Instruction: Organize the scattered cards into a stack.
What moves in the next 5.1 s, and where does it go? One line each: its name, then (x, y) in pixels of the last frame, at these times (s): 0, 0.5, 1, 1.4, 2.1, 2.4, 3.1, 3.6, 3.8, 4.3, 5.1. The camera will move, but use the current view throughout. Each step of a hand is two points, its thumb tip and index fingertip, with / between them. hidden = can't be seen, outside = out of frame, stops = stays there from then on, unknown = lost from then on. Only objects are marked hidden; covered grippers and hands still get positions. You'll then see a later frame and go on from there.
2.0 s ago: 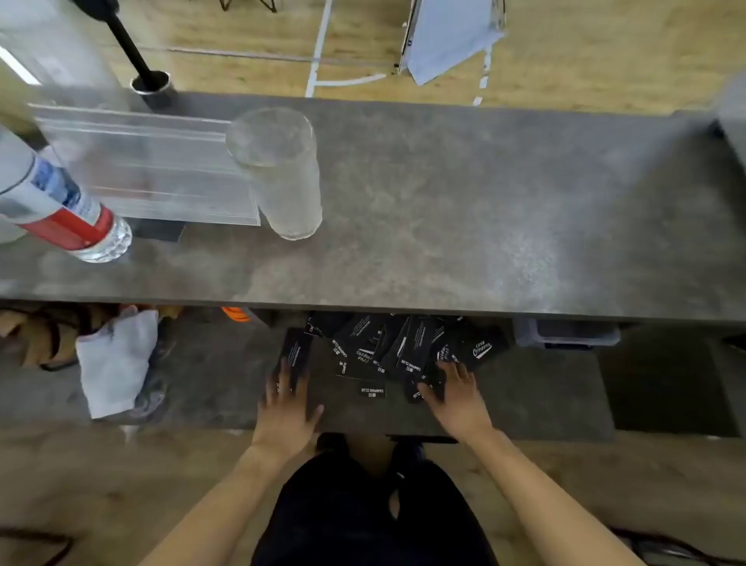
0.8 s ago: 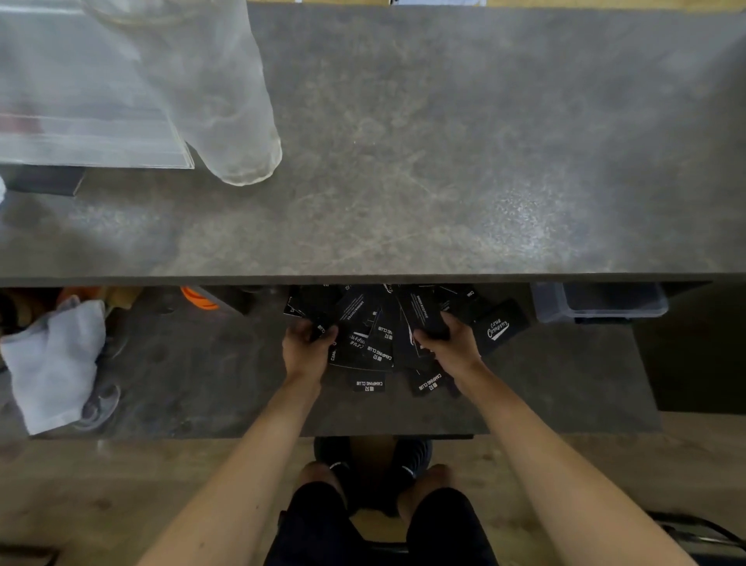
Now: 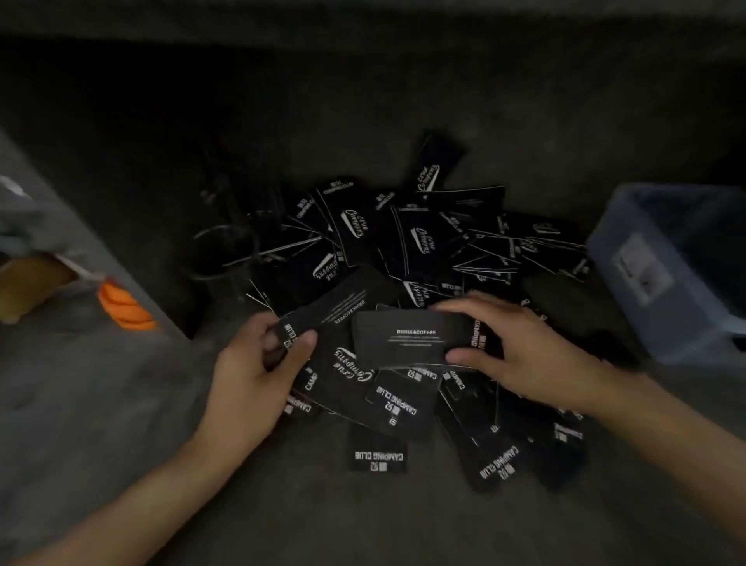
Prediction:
stack of black cards: (330, 310) (299, 306) (269, 201) (363, 270) (393, 327) (395, 320) (402, 342) (361, 301) (355, 297) (337, 263) (384, 327)
small bunch of black cards: (420, 337) (426, 331) (404, 328) (420, 337) hidden hidden hidden hidden hidden hidden hidden
black printed card: hidden hidden hidden hidden hidden hidden hidden (451, 341) (458, 336) (429, 323) (443, 324)
left hand: (310, 335)/(301, 331) (279, 339)/(264, 324) (226, 267)/(177, 206) (322, 282)/(323, 252) (368, 344)/(388, 312) (357, 339)/(370, 314) (370, 339)/(376, 332) (332, 320)/(352, 282) (327, 316)/(343, 286) (298, 281)/(314, 286) (355, 322)/(364, 319)
right hand: (447, 356)/(428, 310) (462, 353)/(447, 305) (434, 343)/(413, 314) (443, 352)/(440, 321) (451, 348)/(443, 318) (468, 335)/(468, 318) (472, 325)/(443, 369) (413, 388)/(438, 299) (439, 355)/(442, 316) (504, 324)/(485, 309) (483, 329)/(453, 314)

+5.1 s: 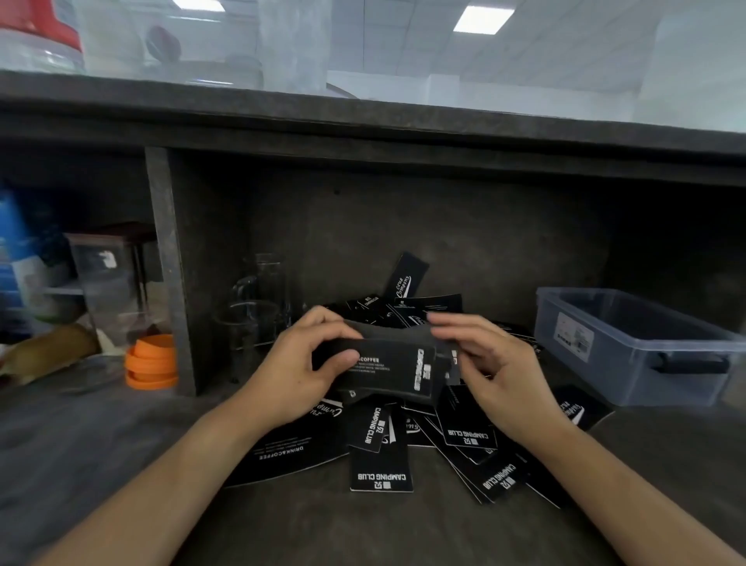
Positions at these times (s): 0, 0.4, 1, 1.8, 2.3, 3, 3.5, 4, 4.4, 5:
stack of black cards: (379, 365) (381, 380) (374, 375) (381, 372) (385, 365) (370, 374) (360, 379) (365, 379) (370, 378) (382, 389)
black printed card: (425, 342) (434, 368) (446, 376) (444, 343) (433, 362) hidden hidden hidden hidden hidden
small bunch of black cards: hidden hidden hidden hidden hidden (425, 331) (429, 340) (393, 330) (402, 352) (409, 352)
left hand: (356, 354)/(364, 345) (358, 371)/(375, 344) (360, 385)/(374, 355) (361, 382)/(360, 340) (368, 367)/(373, 338) (356, 377)/(371, 337) (351, 382)/(363, 352) (355, 383)/(366, 344) (354, 396)/(347, 356) (369, 391)/(375, 372)
right hand: (457, 352)/(432, 330) (438, 367)/(431, 353) (444, 372)/(445, 353) (467, 327)/(475, 332) (454, 339)/(451, 364) (437, 328)/(422, 313) (456, 347)/(440, 331) (423, 347)/(406, 345) (402, 392)/(393, 351) (409, 362)/(391, 361)

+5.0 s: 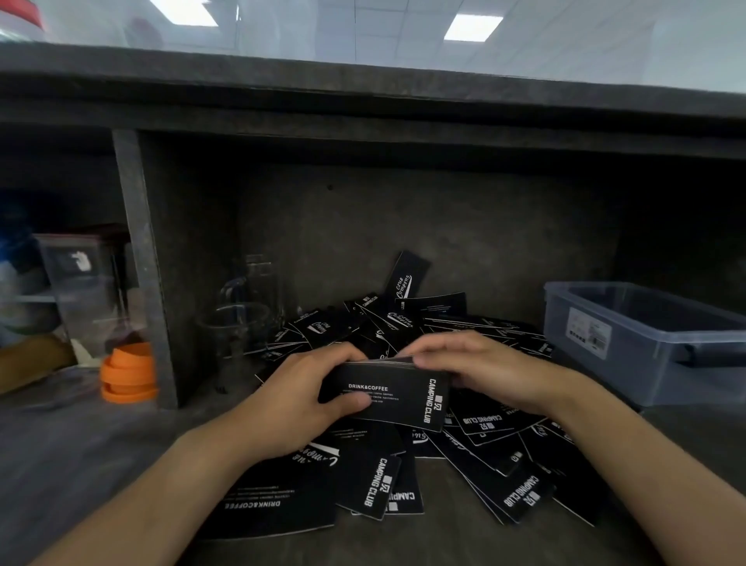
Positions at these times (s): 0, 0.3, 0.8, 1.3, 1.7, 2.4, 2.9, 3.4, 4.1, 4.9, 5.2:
stack of black cards: (385, 394) (385, 393) (372, 369) (355, 365) (352, 366) (354, 365) (376, 384) (374, 381) (363, 385) (362, 375) (366, 378)
small bunch of black cards: (413, 353) (417, 353) (386, 347) hidden hidden hidden hidden hidden hidden hidden hidden
small bunch of black cards: hidden hidden hidden hidden (449, 340) (446, 315) (400, 323) (375, 314) (335, 324) hidden hidden
left hand: (370, 397)/(376, 376) (369, 397)/(369, 323) (369, 386)/(354, 364) (348, 383)/(338, 370) (345, 384)/(336, 369) (350, 382)/(341, 371) (364, 388)/(348, 351) (367, 399)/(357, 309) (351, 307)/(345, 284) (318, 320)/(334, 320) (331, 325)/(343, 338)
right hand: (414, 363)/(394, 363) (442, 327)/(421, 341) (414, 344)/(420, 380) (418, 370)/(434, 350) (476, 333)/(479, 331) (460, 306)/(464, 300) (428, 319)/(432, 345) (417, 331)/(386, 319) (371, 398)/(367, 362) (379, 398)/(386, 362) (384, 401)/(393, 341)

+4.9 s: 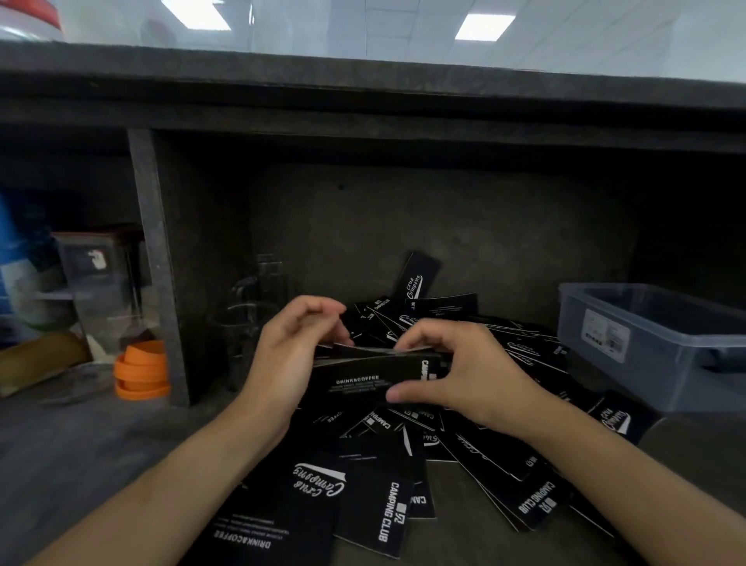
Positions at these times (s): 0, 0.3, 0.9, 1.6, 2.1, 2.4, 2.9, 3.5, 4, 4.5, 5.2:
stack of black cards: (373, 376) (377, 378) (386, 376) (387, 380) (391, 384) (399, 383) (380, 368) (385, 373) (389, 380) (393, 384) (375, 361)
black printed card: hidden hidden hidden (433, 338) (420, 341) (458, 385) hidden hidden hidden hidden hidden
small bunch of black cards: hidden hidden hidden hidden hidden hidden hidden (468, 358) (480, 292) (448, 289) (407, 297)
left hand: (329, 319)/(345, 319) (342, 325)/(354, 338) (363, 343)/(362, 371) (359, 335)/(354, 380) (386, 393)/(362, 321) (393, 389)/(383, 347) (381, 380)/(367, 341) (380, 380)/(384, 324) (386, 385)/(385, 370) (389, 390)/(386, 378) (366, 355)/(378, 318)
right hand: (390, 399)/(397, 363) (395, 402)/(404, 341) (387, 390)/(390, 354) (455, 309)/(451, 316) (444, 355)/(442, 370) (434, 350)/(445, 387) (392, 347)/(401, 325) (457, 354)/(468, 343) (501, 287)/(490, 304) (451, 317)/(437, 314) (468, 322)/(436, 308)

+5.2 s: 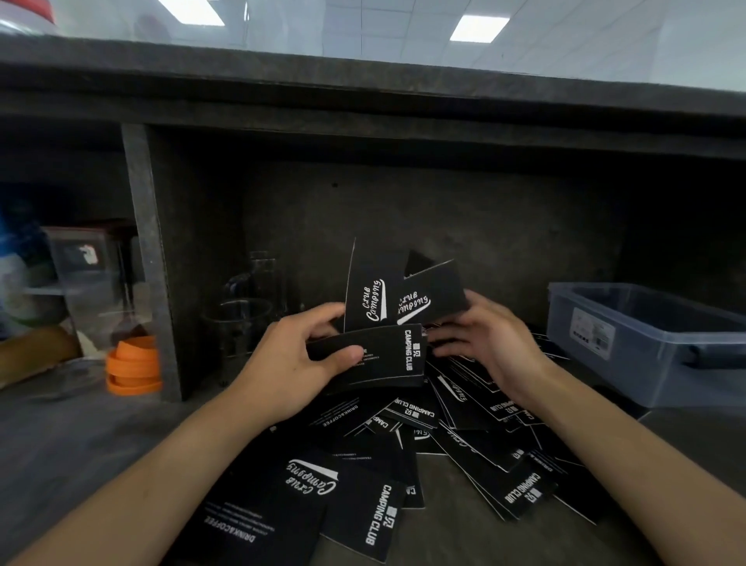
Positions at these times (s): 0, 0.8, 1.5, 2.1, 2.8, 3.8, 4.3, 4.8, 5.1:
stack of black cards: (367, 356) (370, 374) (364, 377) (370, 352) (375, 378) (372, 378) (370, 375) (365, 381) (361, 382)
small bunch of black cards: (399, 294) (397, 334) hidden hidden hidden hidden hidden hidden hidden
small bunch of black cards: hidden hidden (462, 377) (457, 293) hidden hidden hidden hidden hidden
small bunch of black cards: hidden hidden hidden hidden hidden hidden (455, 364) (476, 303) (468, 291)
left hand: (358, 351)/(370, 314) (365, 368)/(383, 300) (356, 386)/(361, 348) (366, 361)/(359, 354) (370, 394)/(384, 339) (367, 394)/(371, 367) (366, 392)/(371, 365) (361, 398)/(366, 354) (356, 400)/(363, 357)
right hand: (458, 319)/(427, 305) (423, 331)/(417, 351) (456, 372)/(466, 336) (448, 318)/(442, 307) (412, 314)/(370, 334) (434, 407)/(447, 350) (428, 394)/(441, 356) (479, 316)/(478, 301) (484, 293)/(485, 275)

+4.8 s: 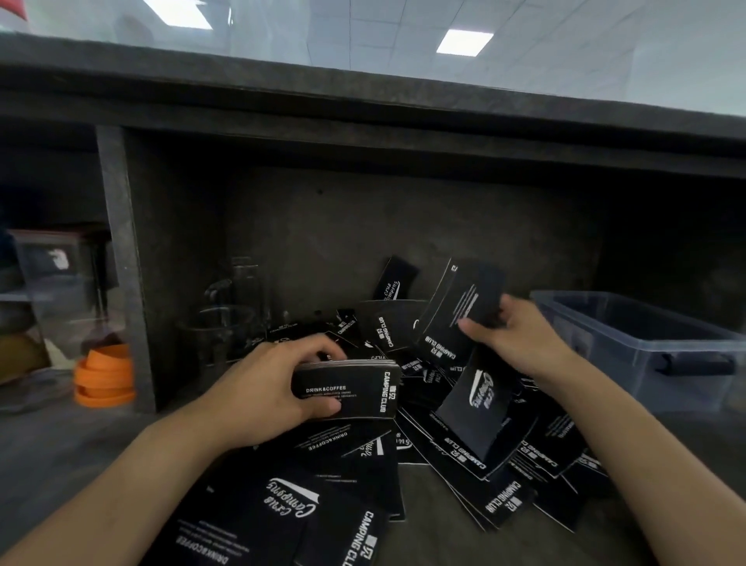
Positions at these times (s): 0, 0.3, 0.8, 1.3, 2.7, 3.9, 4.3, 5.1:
stack of black cards: (346, 390) (343, 391) (344, 391) (345, 387) (361, 396) stops
small bunch of black cards: (458, 310) (451, 299) (419, 336) (421, 321) hidden hidden hidden hidden
black printed card: hidden hidden hidden hidden hidden (378, 362) (401, 336) hidden
left hand: (342, 408)/(348, 362) (337, 410)/(345, 366) (341, 410)/(343, 333) (340, 397)/(364, 339) (364, 411)/(368, 334) (354, 410)/(352, 333) (353, 415)/(347, 312) (356, 412)/(351, 366)
right hand: (461, 324)/(461, 309) (466, 300)/(467, 282) (426, 340)/(406, 325) (427, 320)/(416, 304) (389, 345)/(373, 336) (395, 356)/(395, 371) (443, 311)/(440, 324) (390, 364)/(393, 364)

